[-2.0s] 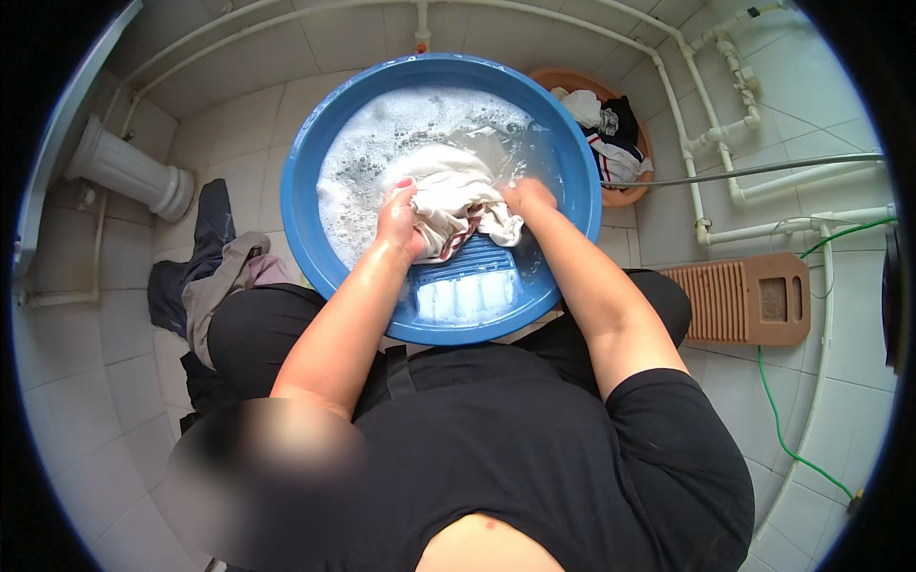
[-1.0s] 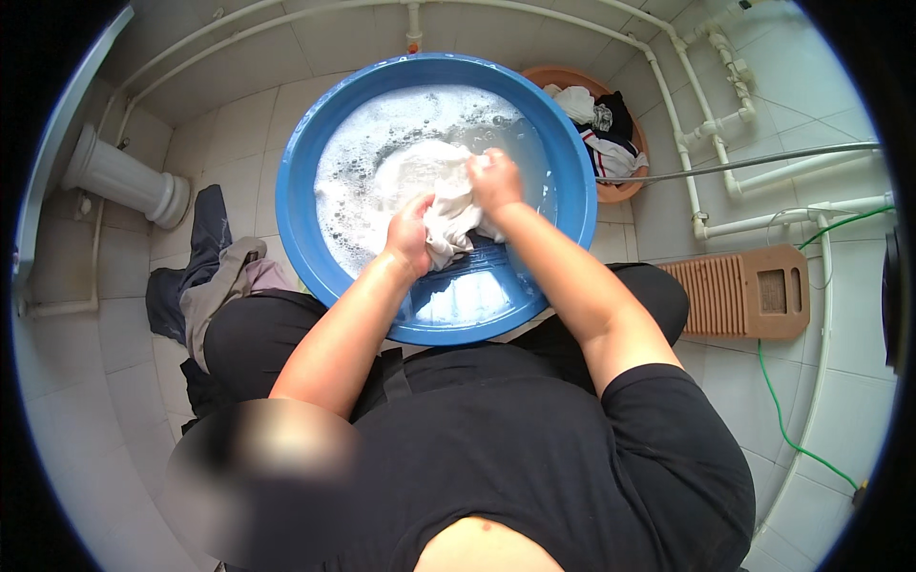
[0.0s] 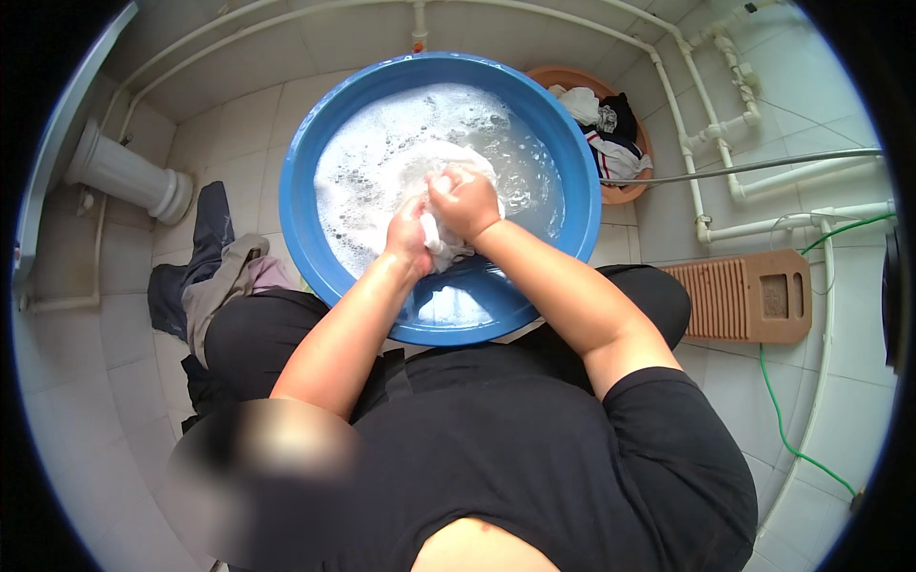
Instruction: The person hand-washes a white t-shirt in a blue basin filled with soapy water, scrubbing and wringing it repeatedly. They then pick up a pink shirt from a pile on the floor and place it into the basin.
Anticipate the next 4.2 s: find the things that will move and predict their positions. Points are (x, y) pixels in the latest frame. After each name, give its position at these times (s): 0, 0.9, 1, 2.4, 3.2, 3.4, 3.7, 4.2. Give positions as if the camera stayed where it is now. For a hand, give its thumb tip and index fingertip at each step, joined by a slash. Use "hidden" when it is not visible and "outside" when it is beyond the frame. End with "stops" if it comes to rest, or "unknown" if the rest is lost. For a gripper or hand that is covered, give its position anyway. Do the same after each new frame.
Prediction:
white t-shirt: (437, 193) (457, 196) (455, 196) (449, 196) (434, 192) (447, 206) (447, 197) (447, 192)
left hand: (417, 189)/(444, 191) (414, 184)/(433, 183) (416, 185)/(429, 182) (403, 184)/(436, 181) (427, 189)/(447, 194) (453, 198)/(449, 186) (446, 195)/(454, 183) (430, 176)/(449, 177)
right hand: (420, 188)/(436, 194) (500, 166)/(514, 179) (496, 173)/(512, 181) (498, 184)/(516, 189) (438, 170)/(451, 183) (453, 159)/(451, 174) (465, 189)/(476, 180) (495, 200)/(510, 191)

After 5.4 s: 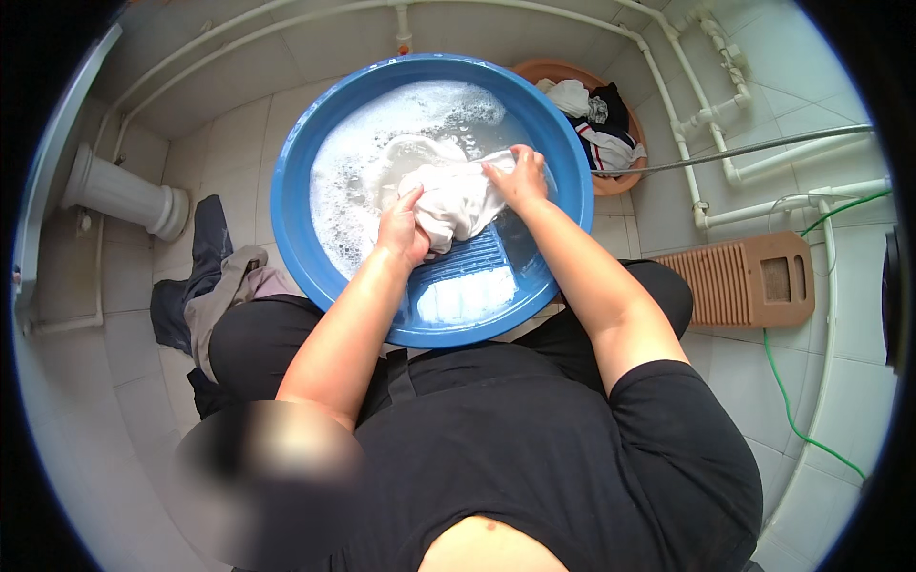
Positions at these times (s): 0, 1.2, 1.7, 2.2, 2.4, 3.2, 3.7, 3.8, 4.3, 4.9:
white t-shirt: (449, 194) (444, 194) (432, 182) (418, 201) (414, 200) (422, 197) (416, 184) (423, 184) (454, 175) (460, 182)
left hand: (410, 182)/(427, 178) (408, 183)/(423, 178) (413, 182)/(436, 183) (376, 200)/(374, 177) (367, 231)/(365, 213) (411, 227)/(396, 186) (345, 172)/(371, 162) (358, 178)/(384, 177) (379, 177)/(403, 179) (396, 186)/(427, 185)
right hand: (482, 169)/(508, 158) (495, 172)/(505, 181) (407, 222)/(425, 220) (450, 190)/(455, 167) (443, 218)/(444, 193) (449, 188)/(445, 175) (466, 167)/(469, 152) (442, 190)/(456, 175) (381, 226)/(393, 228) (412, 194)/(430, 198)

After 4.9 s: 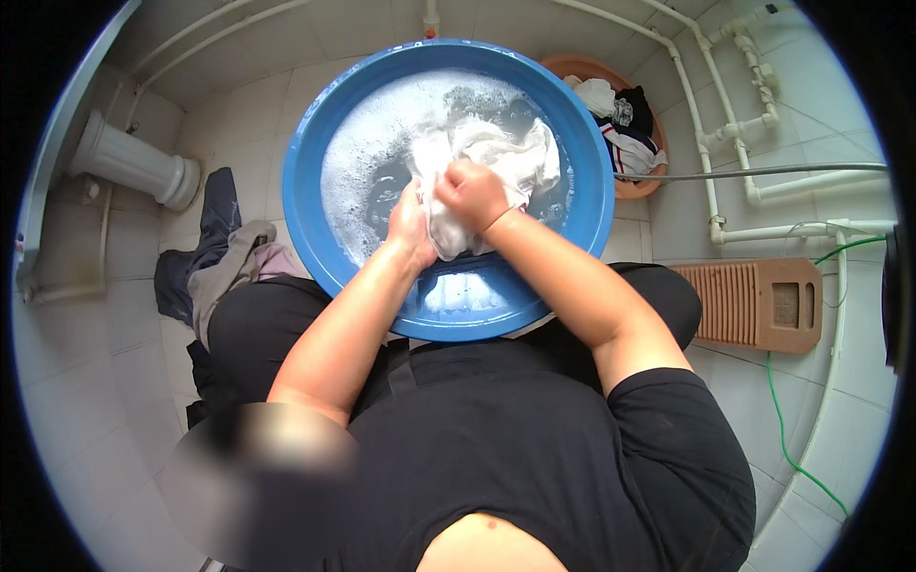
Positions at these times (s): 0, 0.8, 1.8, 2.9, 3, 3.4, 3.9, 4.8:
white t-shirt: (484, 174) (482, 160) (485, 148) (488, 165) (486, 160) (465, 163) (485, 153) (475, 200)
left hand: (418, 172)/(450, 174) (470, 196)/(453, 162) (429, 160)/(430, 151) (419, 172)/(442, 173) (422, 173)/(445, 174) (409, 168)/(427, 163) (411, 165)/(421, 166) (427, 176)/(408, 171)
right hand: (434, 182)/(452, 187) (476, 167)/(490, 157) (465, 150)/(472, 134) (422, 196)/(428, 193) (427, 189)/(435, 190) (455, 141)/(464, 146) (436, 178)/(444, 163) (479, 228)/(484, 217)

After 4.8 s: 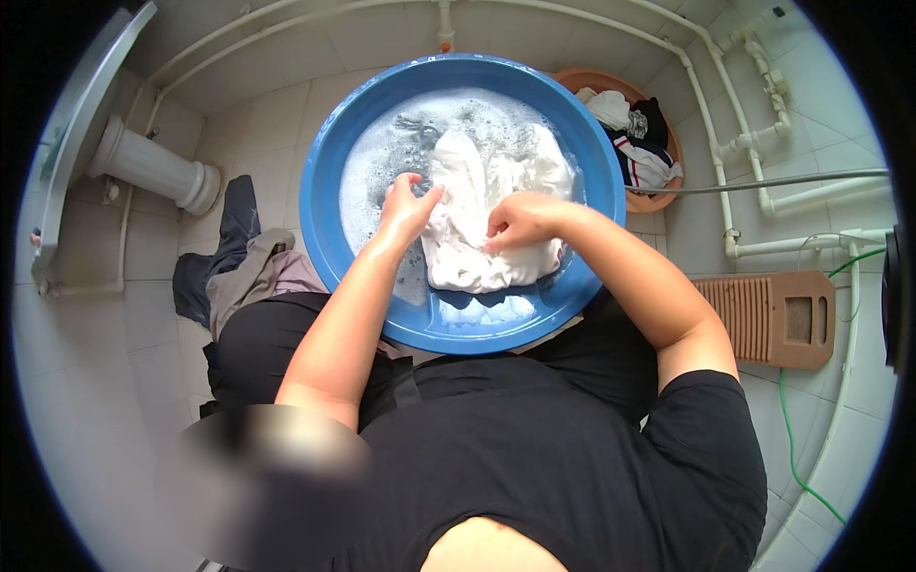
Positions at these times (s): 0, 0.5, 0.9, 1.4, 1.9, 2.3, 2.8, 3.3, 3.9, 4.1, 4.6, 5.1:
white t-shirt: (487, 214) (487, 226) (501, 214) (502, 216) (481, 230) (487, 209) (479, 224) (488, 216) (490, 179) (478, 186) (469, 188) (460, 197)
left hand: (440, 190)/(422, 185) (455, 196)/(435, 198) (431, 160)/(467, 168) (443, 174)/(477, 183) (412, 179)/(409, 182) (386, 170)/(413, 160) (450, 205)/(415, 177) (458, 220)/(436, 155) (423, 158)/(421, 147) (414, 156)/(392, 143) (446, 220)/(418, 170) (443, 207)/(431, 189)
right hand: (490, 242)/(496, 232) (466, 181)/(476, 159) (423, 223)/(441, 217) (428, 217)/(444, 219) (470, 183)/(483, 159) (401, 223)/(403, 192) (498, 185)/(513, 158) (513, 141)/(510, 155) (580, 93)/(580, 103) (568, 127)/(578, 133) (503, 190)/(510, 158) (492, 173)/(507, 164)

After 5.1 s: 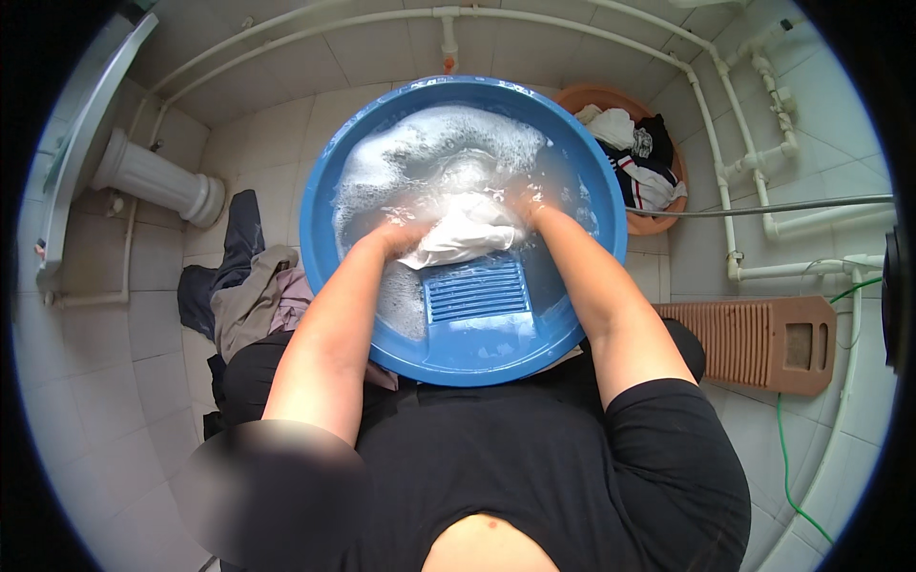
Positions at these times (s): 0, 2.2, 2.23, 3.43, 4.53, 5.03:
white t-shirt: (461, 222) (476, 257) (475, 258) (472, 275) (477, 291) (475, 276)
left hand: (443, 234)/(432, 213) (468, 212)/(445, 212) (467, 213)/(445, 214) (458, 241)/(457, 238) (459, 268)/(463, 254) (447, 238)/(443, 241)
right hand: (493, 198)/(508, 187) (480, 211)/(495, 208) (478, 211)/(495, 209) (473, 241)/(477, 228) (485, 260)/(485, 261) (488, 276)/(488, 233)

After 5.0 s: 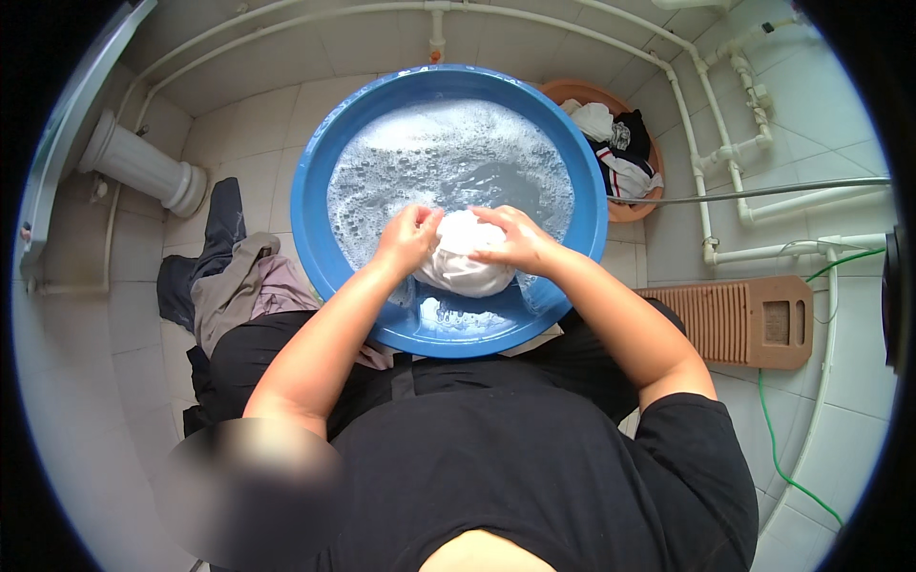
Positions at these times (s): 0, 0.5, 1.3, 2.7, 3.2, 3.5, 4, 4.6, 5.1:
white t-shirt: (464, 253) (457, 199) (449, 185) (433, 241) (435, 240) (440, 252) (435, 243) (456, 223) (453, 196)
left hand: (437, 215)/(432, 220) (388, 199)/(376, 195) (424, 198)/(398, 178) (450, 216)/(442, 216) (451, 218)/(447, 214) (457, 268)/(457, 257) (455, 256)/(445, 248) (395, 270)/(400, 211) (428, 175)/(401, 149)
right hand: (477, 251)/(477, 212) (549, 164)/(541, 168) (469, 182)/(497, 161) (454, 203)/(463, 201) (458, 214)/(469, 211) (472, 273)/(474, 257) (463, 265)/(470, 245) (520, 165)/(527, 177) (502, 204)/(516, 191)

